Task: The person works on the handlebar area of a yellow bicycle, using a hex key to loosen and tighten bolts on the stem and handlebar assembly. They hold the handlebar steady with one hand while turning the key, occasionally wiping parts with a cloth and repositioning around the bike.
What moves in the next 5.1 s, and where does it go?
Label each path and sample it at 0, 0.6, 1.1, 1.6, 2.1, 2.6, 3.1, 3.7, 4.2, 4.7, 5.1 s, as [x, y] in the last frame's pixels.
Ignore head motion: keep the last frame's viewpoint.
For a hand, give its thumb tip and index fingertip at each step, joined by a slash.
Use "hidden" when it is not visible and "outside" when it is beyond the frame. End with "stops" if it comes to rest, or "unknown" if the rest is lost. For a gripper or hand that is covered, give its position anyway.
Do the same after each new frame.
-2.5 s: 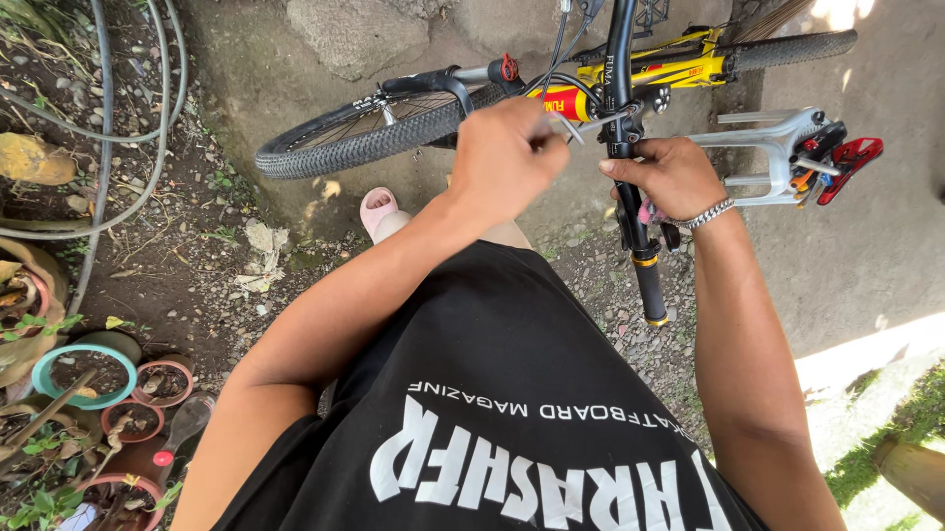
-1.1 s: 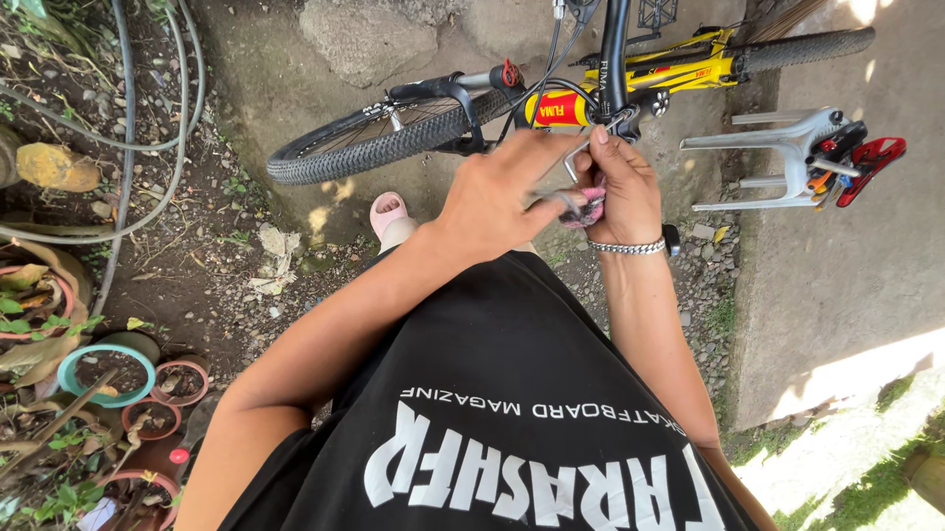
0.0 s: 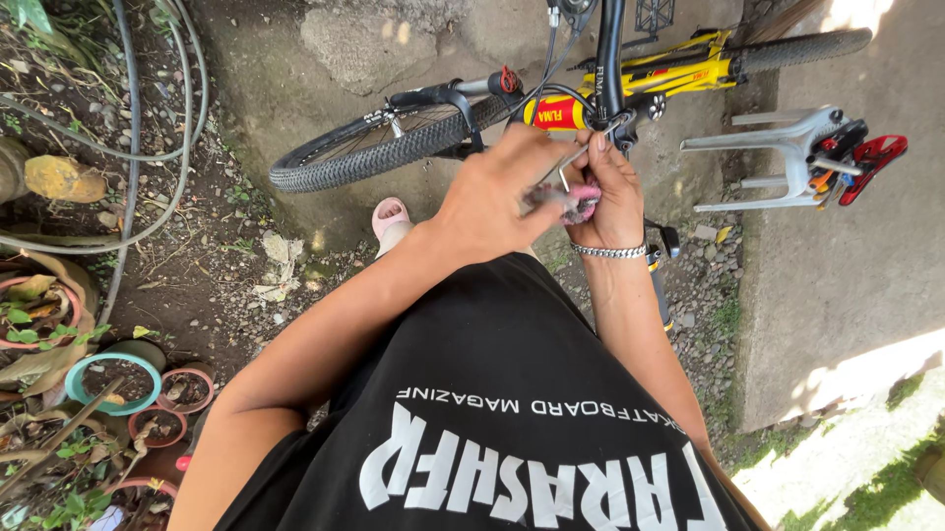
large silver hex key: [546, 195] [537, 148] [537, 173] [541, 157] [558, 182] [512, 140] [495, 135] [557, 205] [530, 149] [551, 133] [540, 163]
left hand: [556, 196]/[573, 157] [554, 156]/[546, 134] [556, 182]/[555, 153] [559, 167]/[567, 134] [549, 180]/[561, 150] [558, 175]/[577, 148] [546, 172]/[559, 145] [552, 183]/[580, 154] [560, 159]/[538, 157] [568, 160]/[545, 145] [568, 171]/[556, 150]

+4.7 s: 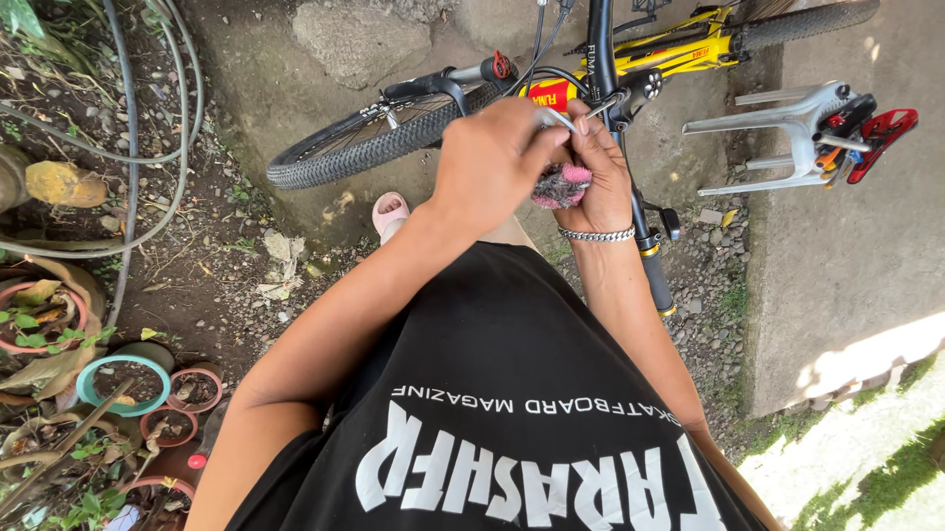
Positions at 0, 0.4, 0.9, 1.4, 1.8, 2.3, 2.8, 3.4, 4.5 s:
large silver hex key: [545, 115] [534, 146] [529, 117] [533, 143] [521, 131] [511, 117] [491, 124] [514, 122] [546, 168]
left hand: [563, 142]/[539, 127] [563, 153]/[550, 132] [550, 135]/[540, 120] [550, 155]/[552, 126] [559, 136]/[524, 148] [566, 159]/[564, 138] [547, 159]/[560, 130] [567, 173]/[581, 139] [569, 173]/[558, 131]

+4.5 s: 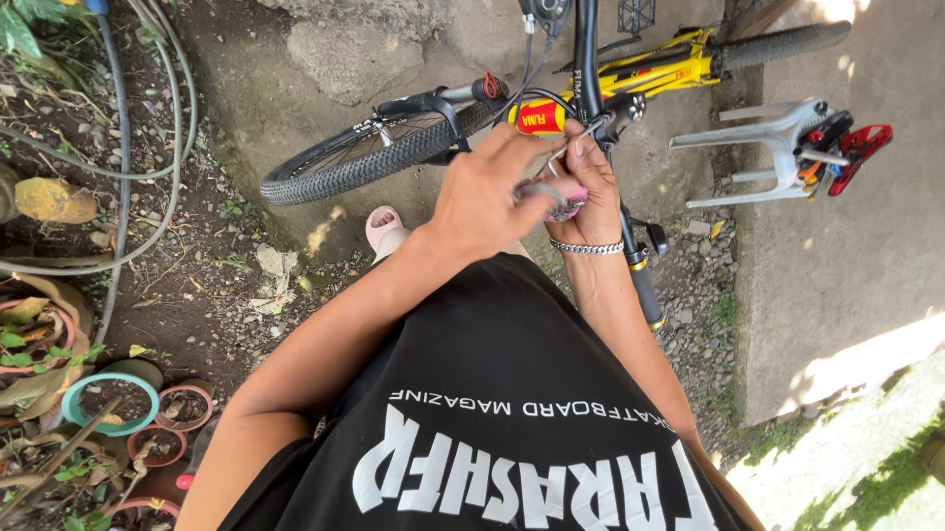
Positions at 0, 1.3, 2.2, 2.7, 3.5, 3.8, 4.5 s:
thin silver hex key: [570, 143] [564, 139] [560, 135] [560, 133] [554, 140] [554, 140] [546, 152]
large silver hex key: [539, 187] [517, 150] [512, 138] [513, 147] [529, 153] [535, 170] [518, 189]
dirty pink cloth: [558, 199] [540, 200] [536, 194] [540, 191] [542, 194] stops
left hand: [561, 193]/[551, 152] [536, 170]/[525, 168] [532, 149]/[505, 156] [538, 163]/[530, 160] [531, 169]/[530, 152] [519, 175]/[522, 149] [507, 185]/[519, 157]
right hand: [577, 136]/[567, 115] [561, 136]/[551, 110] [558, 127]/[548, 103] [563, 125]/[550, 101] [564, 124]/[553, 102] [563, 125]/[551, 102] [575, 128]/[553, 124]

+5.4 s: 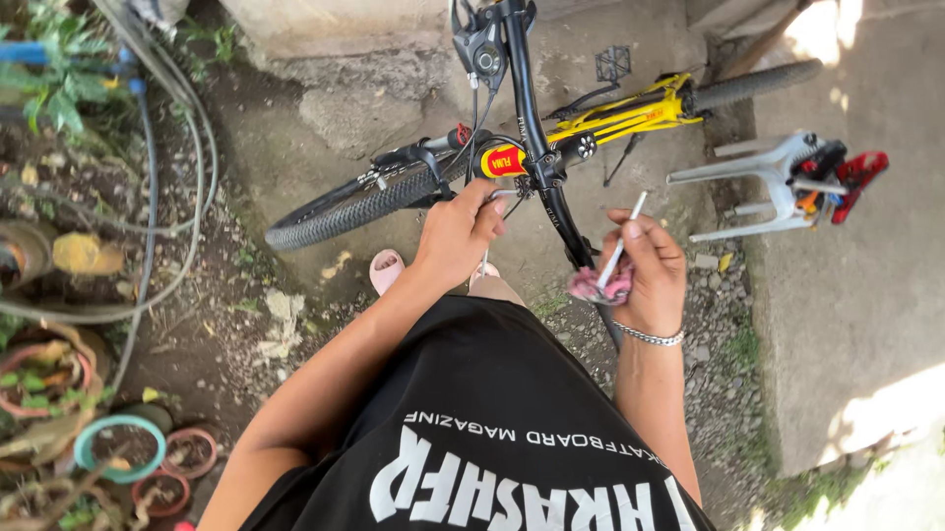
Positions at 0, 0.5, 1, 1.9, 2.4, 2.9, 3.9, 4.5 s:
thin silver hex key: [622, 240] [628, 223] [565, 236] [567, 205] [560, 152] [562, 169] [554, 198] [544, 217]
large silver hex key: [489, 236] [510, 251] [509, 300] [512, 258] [509, 248] [514, 252] hidden hidden
dirty pink cloth: [601, 283] [622, 264] [597, 277] [599, 261] [584, 195] [591, 219] [611, 265] [609, 278]
left hand: [501, 208]/[499, 199] [524, 210]/[526, 212] [540, 225]/[537, 239] [534, 172]/[535, 192] [526, 148]/[539, 180] [529, 154]/[540, 182] [563, 188]/[542, 204] [547, 202]/[526, 207]
right hand: [633, 229]/[617, 218] [633, 221]/[632, 209] [589, 251]/[589, 240] [596, 232]/[595, 217] [592, 144]/[588, 128] [596, 168]/[593, 154] [599, 236]/[602, 222] [587, 257]/[584, 245]

